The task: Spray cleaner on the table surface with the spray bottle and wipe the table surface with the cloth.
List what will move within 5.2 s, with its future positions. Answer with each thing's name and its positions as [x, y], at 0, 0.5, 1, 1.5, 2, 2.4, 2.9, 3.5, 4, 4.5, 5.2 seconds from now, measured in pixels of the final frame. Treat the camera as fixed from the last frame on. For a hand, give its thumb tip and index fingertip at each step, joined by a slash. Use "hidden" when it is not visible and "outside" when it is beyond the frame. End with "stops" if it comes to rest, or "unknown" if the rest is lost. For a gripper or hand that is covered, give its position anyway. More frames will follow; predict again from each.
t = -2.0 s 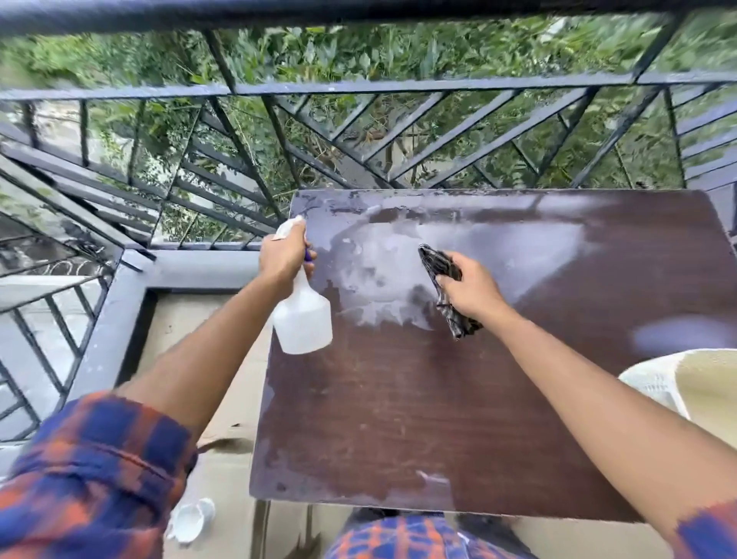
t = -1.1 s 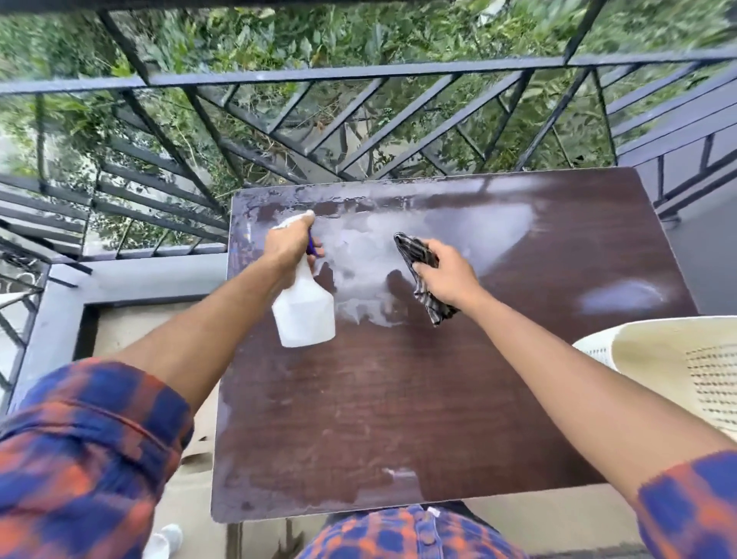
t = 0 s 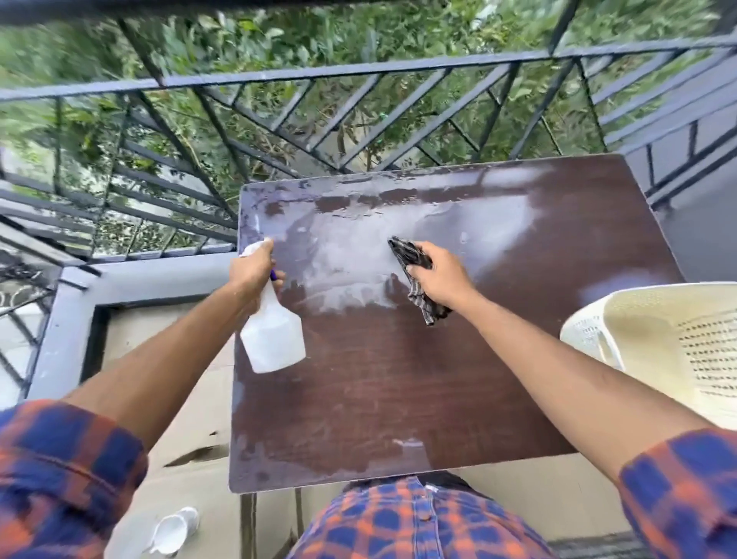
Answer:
white spray bottle with blue nozzle: [271, 323] [227, 384] [330, 383] [353, 420] [295, 496] [278, 537] [333, 530] outside outside outside outside
dark checked cloth: [417, 281] [368, 298] [439, 308] [470, 332] [423, 360] [411, 370] [440, 397] [421, 420] [387, 439] [407, 443] [431, 430]
left hand: [267, 242]/[272, 253] [237, 294]/[240, 309] [342, 292]/[346, 296] [353, 330]/[360, 333] [270, 395]/[282, 408] [271, 421]/[273, 417] [347, 411]/[352, 409] [257, 464]/[265, 459] [227, 521]/[242, 543] [304, 511]/[310, 537] [363, 486]/[364, 523]
right hand: [407, 269]/[407, 247] [357, 288]/[353, 269] [430, 297]/[426, 273] [462, 321]/[458, 299] [413, 352]/[405, 328] [402, 360]/[398, 345] [431, 388]/[428, 360] [415, 413]/[410, 384] [377, 431]/[369, 401] [398, 437]/[390, 406] [434, 433]/[436, 399]

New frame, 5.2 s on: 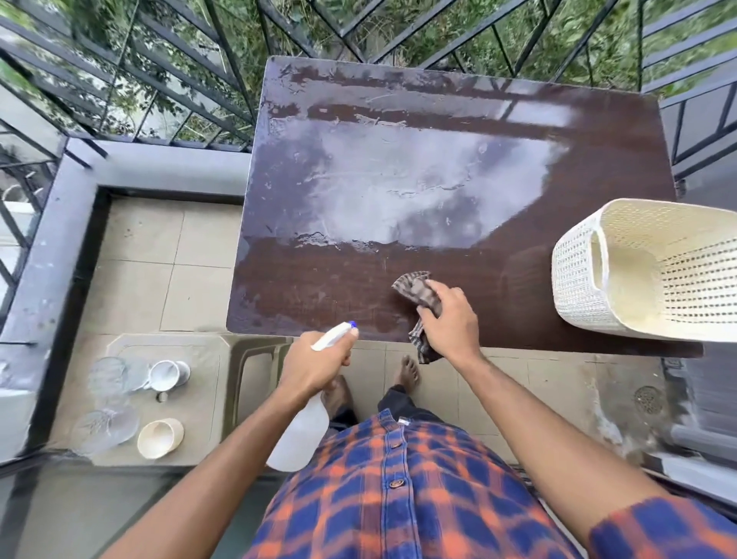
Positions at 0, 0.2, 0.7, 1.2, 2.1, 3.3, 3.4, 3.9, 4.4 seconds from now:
white spray bottle with blue nozzle: [305, 420] [296, 412] [259, 407] [244, 409] [252, 412] [208, 414] [207, 413] [216, 383] [264, 344]
dark checked cloth: [418, 308] [378, 314] [393, 288] [396, 293] [308, 247] [230, 315] [238, 335] [250, 267] [379, 209]
left hand: [352, 326]/[348, 359] [332, 318]/[334, 343] [281, 310]/[290, 328] [259, 312]/[268, 327] [218, 329]/[234, 339] [160, 343]/[178, 350] [161, 341]/[179, 350] [177, 309]/[192, 319] [237, 265]/[248, 274]
right hand: [421, 309]/[428, 282] [381, 322]/[391, 291] [395, 305]/[409, 272] [426, 322]/[411, 276] [337, 260]/[315, 232] [245, 320]/[216, 328] [264, 334]/[223, 332] [273, 273]/[237, 247] [401, 226]/[387, 197]

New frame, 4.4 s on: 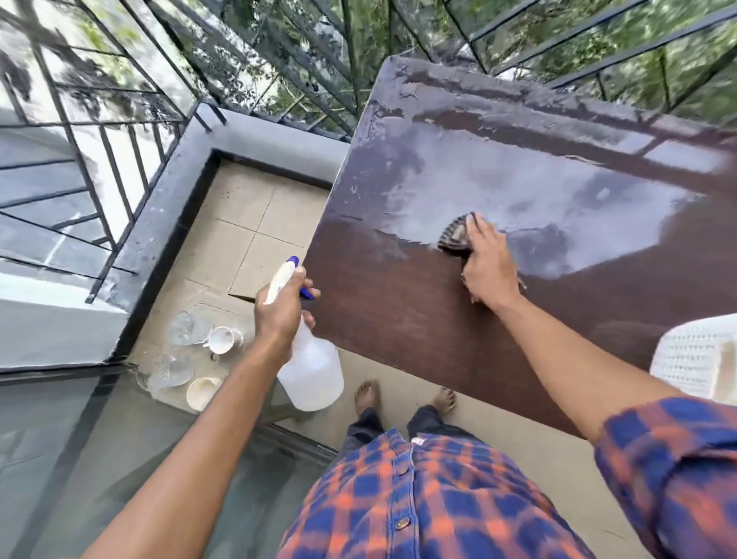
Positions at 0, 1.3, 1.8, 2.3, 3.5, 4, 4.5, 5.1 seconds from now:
white spray bottle with blue nozzle: [306, 354] [427, 291] [368, 244] [318, 203] [287, 184] [292, 173] [308, 147] [331, 122]
dark checked cloth: [458, 237] [589, 229] [441, 225] [451, 169] [358, 127] [383, 112] [388, 103] [386, 62]
left hand: [301, 270]/[310, 280] [443, 209]/[445, 228] [386, 168]/[392, 181] [333, 134]/[343, 128] [302, 115]/[306, 123] [312, 105]/[315, 112] [330, 81]/[334, 90] [351, 56]/[355, 66]
right hand: [478, 261]/[471, 226] [592, 256]/[617, 217] [461, 253]/[454, 208] [453, 195]/[473, 159] [374, 145]/[359, 106] [401, 130]/[393, 89] [408, 120]/[396, 87] [404, 77]/[387, 45]

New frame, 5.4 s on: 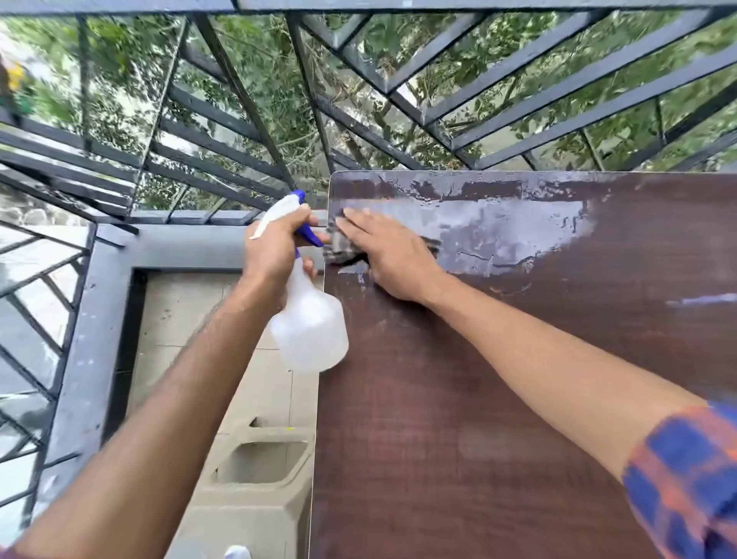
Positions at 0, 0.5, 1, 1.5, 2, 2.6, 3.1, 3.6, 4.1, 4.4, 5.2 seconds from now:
white spray bottle with blue nozzle: [305, 305] [335, 301] [372, 296] [409, 310] [462, 315] [523, 328] [545, 343] [543, 351] [543, 365] [555, 369] [505, 322]
dark checked cloth: [348, 242] [373, 234] [410, 194] [539, 171] [601, 188] [637, 247] [617, 326] [647, 312] [651, 294] [666, 337] [695, 192]
left hand: [306, 212]/[316, 220] [341, 203]/[349, 217] [389, 199]/[395, 211] [430, 209]/[436, 221] [490, 216]/[498, 229] [558, 233]/[563, 246] [585, 246]/[583, 259] [589, 245]/[592, 264] [593, 267]/[592, 286] [611, 272]/[608, 288] [536, 225]/[539, 238]
right hand: [378, 256]/[345, 219] [409, 245]/[372, 208] [441, 210]/[412, 167] [553, 189]/[554, 141] [622, 213]/[625, 170] [657, 279]/[665, 234] [637, 357]/[641, 314] [663, 300]/[650, 297] [602, 308]/[640, 274] [654, 369]/[658, 329] [675, 208]/[696, 176]

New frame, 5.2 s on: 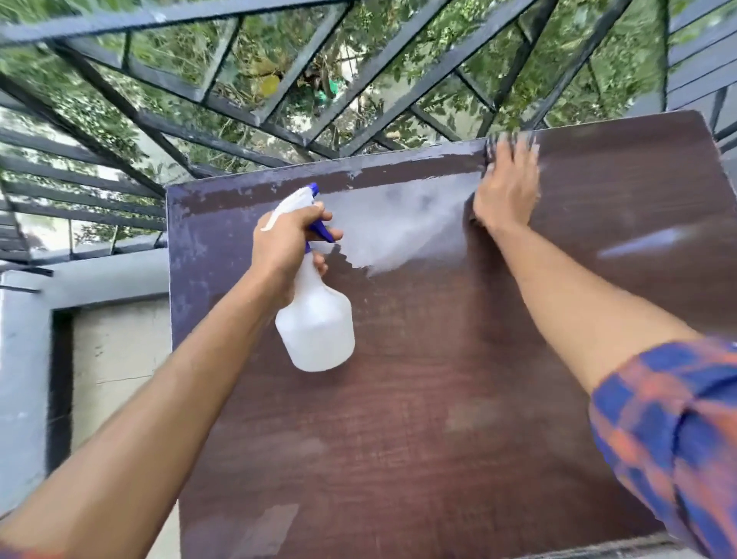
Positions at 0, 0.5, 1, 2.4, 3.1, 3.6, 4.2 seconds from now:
white spray bottle with blue nozzle: [312, 303] [254, 306] [173, 326] [115, 418] [144, 498] outside outside
dark checked cloth: [507, 153] [353, 160] [303, 160] [204, 302] [402, 337] [249, 463] [523, 462]
left hand: [321, 208]/[330, 220] [247, 211]/[256, 219] [154, 235]/[165, 243] [124, 323]/[128, 326] [151, 395]/[161, 393] [129, 512]/[136, 483] [241, 540]/[252, 544]
right hand: [493, 171]/[507, 138] [361, 186]/[347, 148] [296, 173]/[292, 139] [217, 338]/[195, 304] [375, 365]/[394, 326] [273, 496]/[241, 475] [500, 495]/[512, 454]

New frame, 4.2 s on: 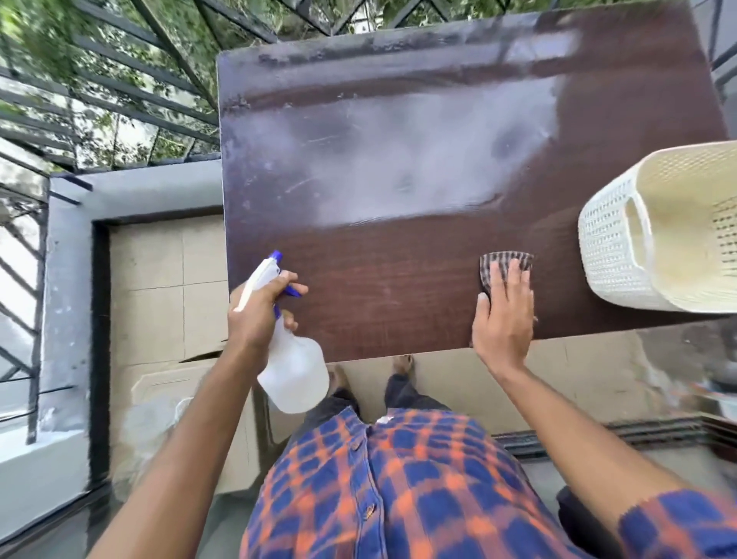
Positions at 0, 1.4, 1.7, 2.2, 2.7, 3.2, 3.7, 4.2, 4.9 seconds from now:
white spray bottle with blue nozzle: [289, 353] [222, 394] [280, 368] [411, 328] [435, 351] [433, 338] [566, 235] outside [726, 229]
dark checked cloth: [506, 272] [404, 351] [493, 302] [482, 272] [527, 216] [517, 362] outside [728, 210] [728, 250]
left hand: [287, 276]/[295, 280] [236, 315]/[245, 316] [291, 285]/[297, 285] [393, 248]/[398, 252] [420, 272]/[424, 274] [422, 259]/[427, 264] [537, 107]/[546, 112] outside [700, 238]/[683, 181]
right hand: [485, 298]/[497, 270] [439, 360]/[400, 357] [528, 322]/[491, 303] [507, 299]/[472, 280] [530, 247]/[509, 216] [548, 375]/[509, 375] outside [720, 246]/[688, 201] [687, 233]/[676, 210]

